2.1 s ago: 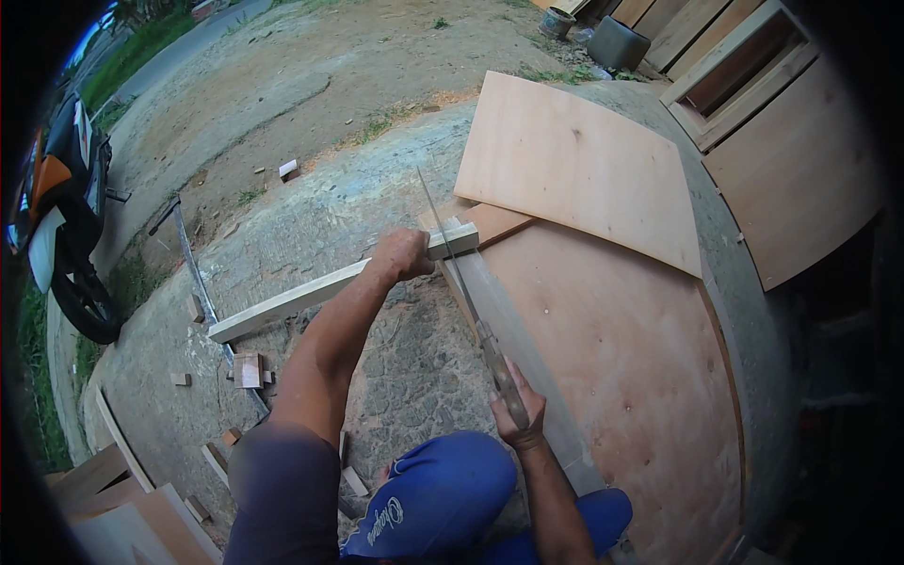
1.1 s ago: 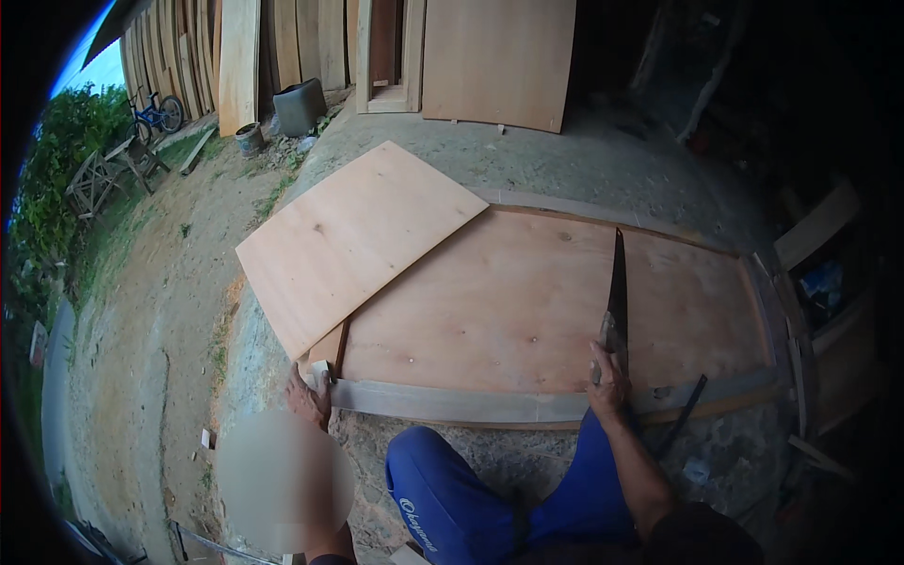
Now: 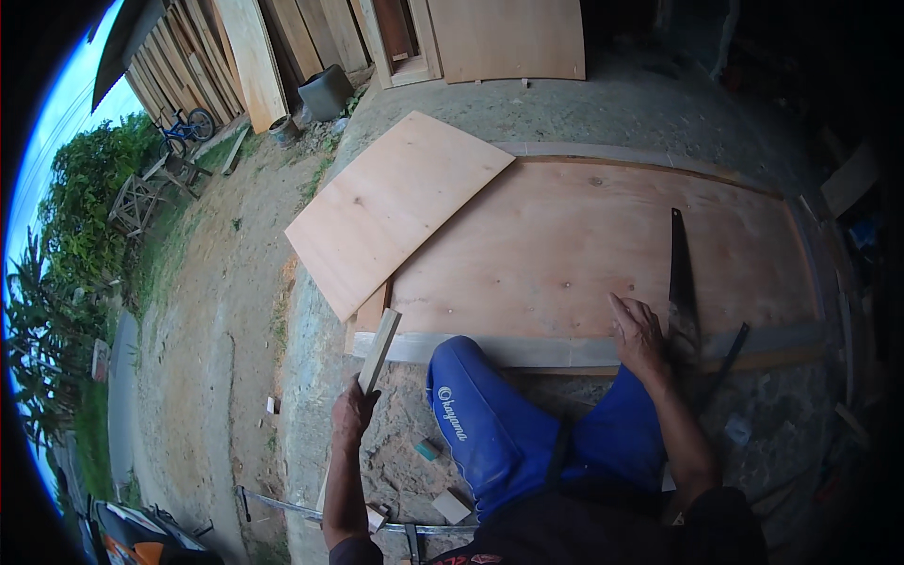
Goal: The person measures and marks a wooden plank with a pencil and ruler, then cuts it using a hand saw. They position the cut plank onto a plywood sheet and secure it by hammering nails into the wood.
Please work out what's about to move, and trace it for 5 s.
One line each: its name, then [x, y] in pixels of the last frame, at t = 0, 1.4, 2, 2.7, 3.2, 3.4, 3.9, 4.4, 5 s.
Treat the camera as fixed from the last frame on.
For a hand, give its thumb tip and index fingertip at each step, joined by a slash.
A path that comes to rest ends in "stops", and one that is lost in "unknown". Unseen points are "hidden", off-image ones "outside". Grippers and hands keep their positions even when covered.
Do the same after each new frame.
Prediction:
pale wooden plank: [360, 393] [545, 250] [549, 244] [547, 246] [539, 245] [546, 237] stops
left hand: [377, 393]/[361, 377] [538, 356]/[510, 319] unknown
right hand: [621, 324]/[613, 297] [549, 297]/[552, 290] [552, 283]/[554, 276] [549, 282]/[551, 280] [545, 320]/[550, 312] [537, 297]/[560, 280] [540, 299]/[559, 278] [541, 297]/[559, 279] [563, 340]/[561, 311]

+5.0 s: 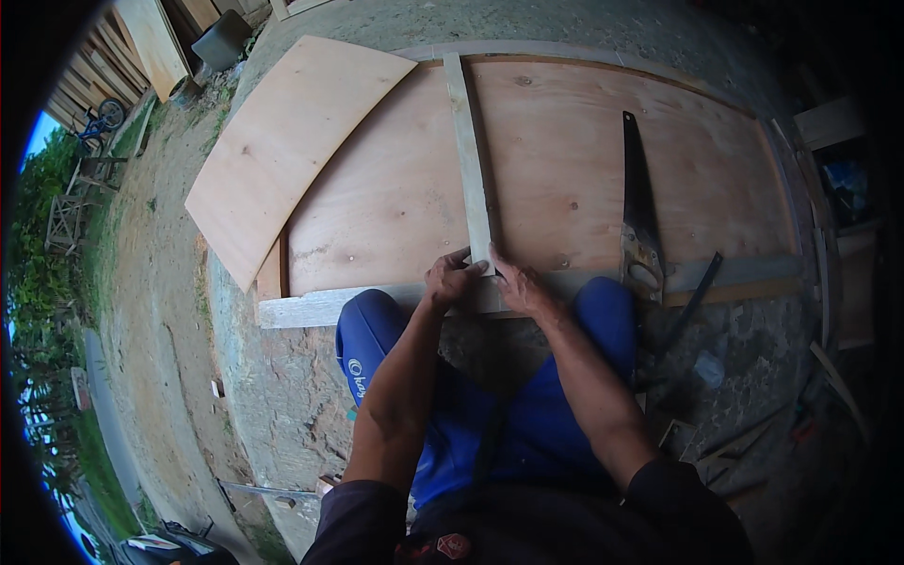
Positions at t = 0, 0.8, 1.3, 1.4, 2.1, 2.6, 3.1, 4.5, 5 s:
hammer with green handle: hidden hidden hidden hidden [551, 310] [538, 351] [526, 331] [503, 303] [519, 133]
left hand: [483, 262]/[473, 249] [486, 218]/[469, 221] [479, 220]/[456, 200] [485, 220]/[453, 192] [492, 222]/[457, 199] [491, 223]/[456, 199] [490, 222]/[454, 198] [493, 206]/[459, 167] [492, 240]/[459, 206]
right hand: [497, 277]/[492, 243] [492, 283]/[492, 247] [602, 399]/[608, 388] [603, 402]/[607, 394] [576, 318]/[582, 301] [548, 348]/[554, 328] [544, 331]/[556, 311] [504, 319]/[504, 328] [518, 168]/[525, 151]

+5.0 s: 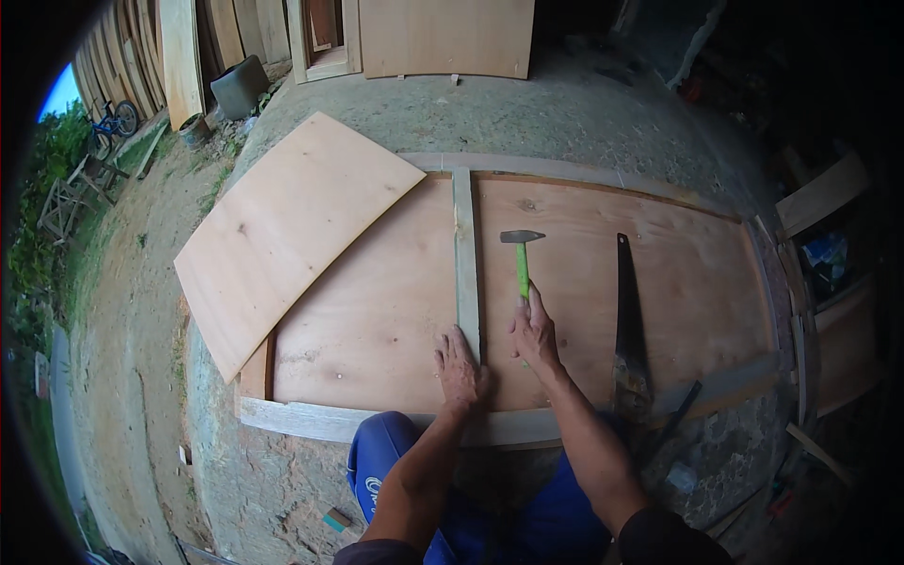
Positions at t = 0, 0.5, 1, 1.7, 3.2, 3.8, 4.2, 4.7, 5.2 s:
hammer with green handle: [523, 268] [479, 174] [475, 157] [477, 163] [429, 253] [504, 427] [520, 427] [500, 423] [480, 427]
left hand: [481, 367]/[452, 330] [494, 373]/[457, 337] [492, 374]/[459, 337] [487, 373]/[457, 337] [486, 367]/[453, 337] [461, 408]/[443, 375] [465, 416]/[453, 378] [459, 402]/[445, 371] [446, 396]/[429, 362]
right hand: [518, 308]/[526, 287] [489, 193]/[489, 169] [492, 181]/[489, 156] [494, 188]/[490, 162] [436, 281]/[439, 272] [495, 441]/[485, 448] [507, 432]/[493, 443] [489, 447]/[493, 450] [478, 453]/[485, 453]

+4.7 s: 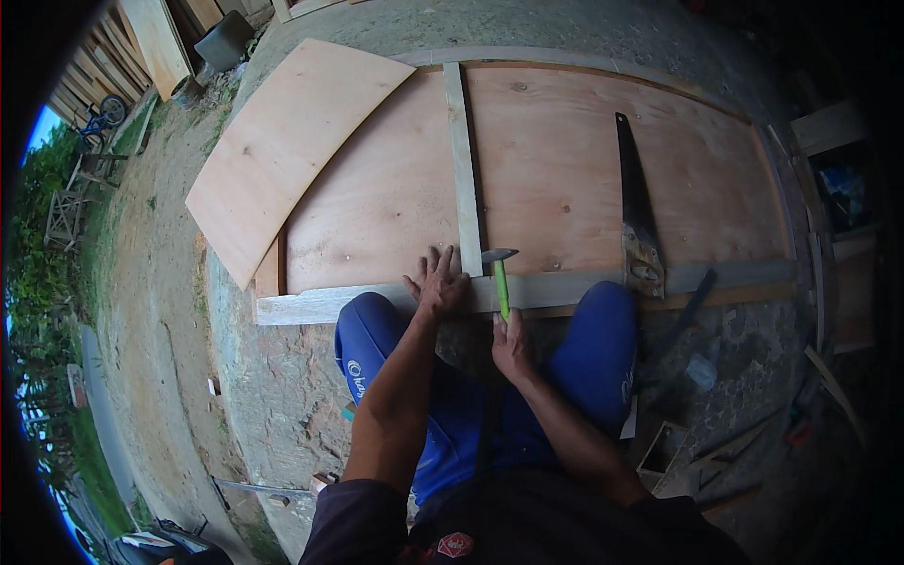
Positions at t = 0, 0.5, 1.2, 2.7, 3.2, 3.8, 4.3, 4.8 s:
hammer with green handle: [503, 292] [486, 297] [494, 275] [464, 57] [457, 66] [460, 63] [457, 68] [490, 101]
left hand: [463, 277]/[446, 249] [451, 275]/[431, 243] [462, 278]/[421, 252] [491, 268]/[455, 240] stops
right hand: [493, 317]/[499, 322] [484, 326]/[492, 326] [490, 301]/[495, 297] [474, 84]/[473, 60] [472, 84]/[466, 61] [470, 83]/[466, 62] [472, 91]/[465, 68] [486, 119]/[494, 102]

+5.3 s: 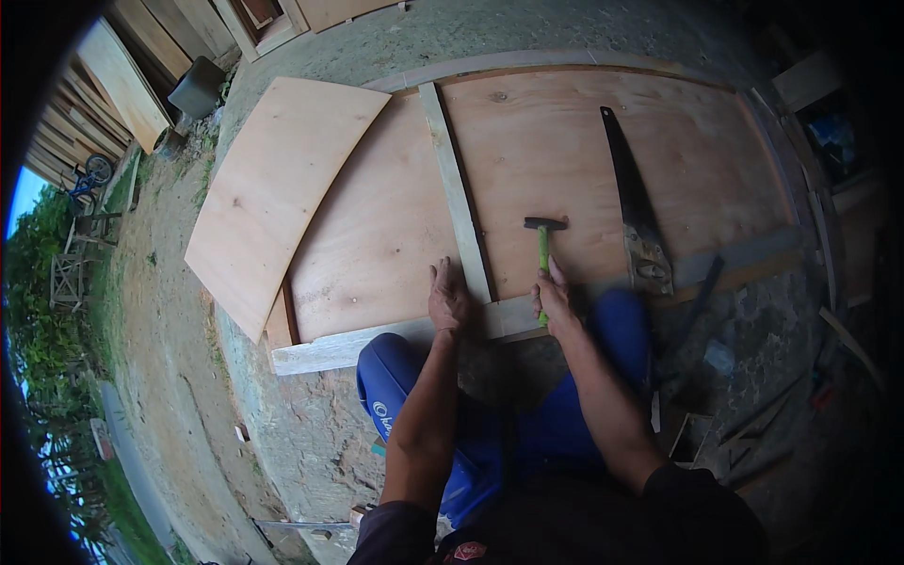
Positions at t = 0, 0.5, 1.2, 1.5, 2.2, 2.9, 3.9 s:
hammer with green handle: [544, 257] [505, 299] [516, 283] [542, 277] [554, 306] stops
left hand: [463, 286]/[447, 261] [467, 302]/[436, 272] [475, 300]/[429, 268] unknown
right hand: [537, 273]/[543, 256] [519, 333]/[526, 309] [512, 305]/[506, 323] [529, 300]/[534, 291] [669, 441]/[669, 435] [654, 437]/[655, 441] [680, 439]/[679, 436]

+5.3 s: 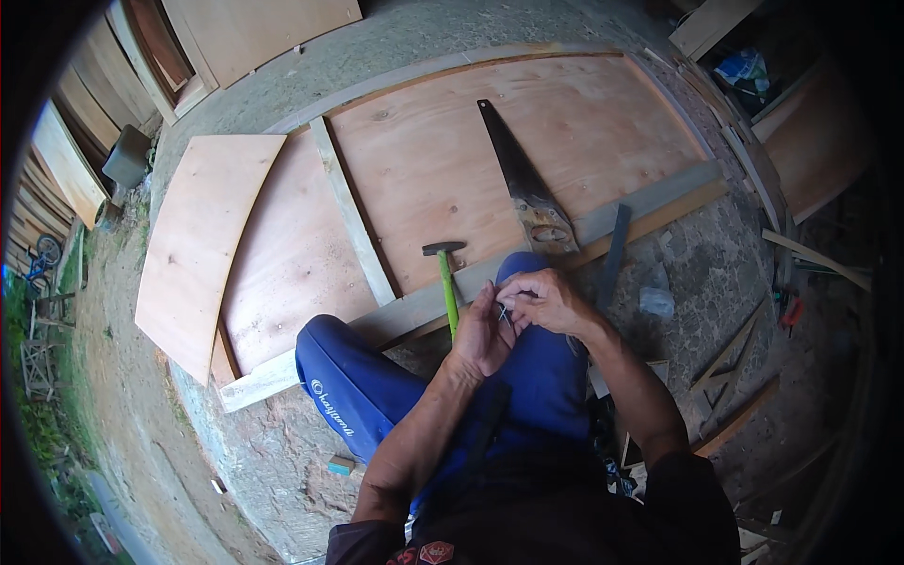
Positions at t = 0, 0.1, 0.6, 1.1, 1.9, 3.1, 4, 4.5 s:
hammer with green handle: [449, 287] [449, 287] [449, 287] [446, 274] [432, 266] [434, 281] [431, 279] [433, 259]
left hand: [483, 279]/[519, 278] [477, 280]/[502, 282] [399, 272]/[400, 278] [394, 292]/[396, 292] [394, 295]/[396, 295] [390, 297]/[394, 294] [402, 298]/[369, 307] [404, 295]/[374, 305]
right hand: [509, 301]/[499, 296] [498, 291]/[491, 288] [416, 267]/[418, 251] [441, 292]/[449, 274] [442, 288]/[437, 265] [442, 297]/[438, 273] [440, 295]/[434, 274] [444, 280]/[441, 254]

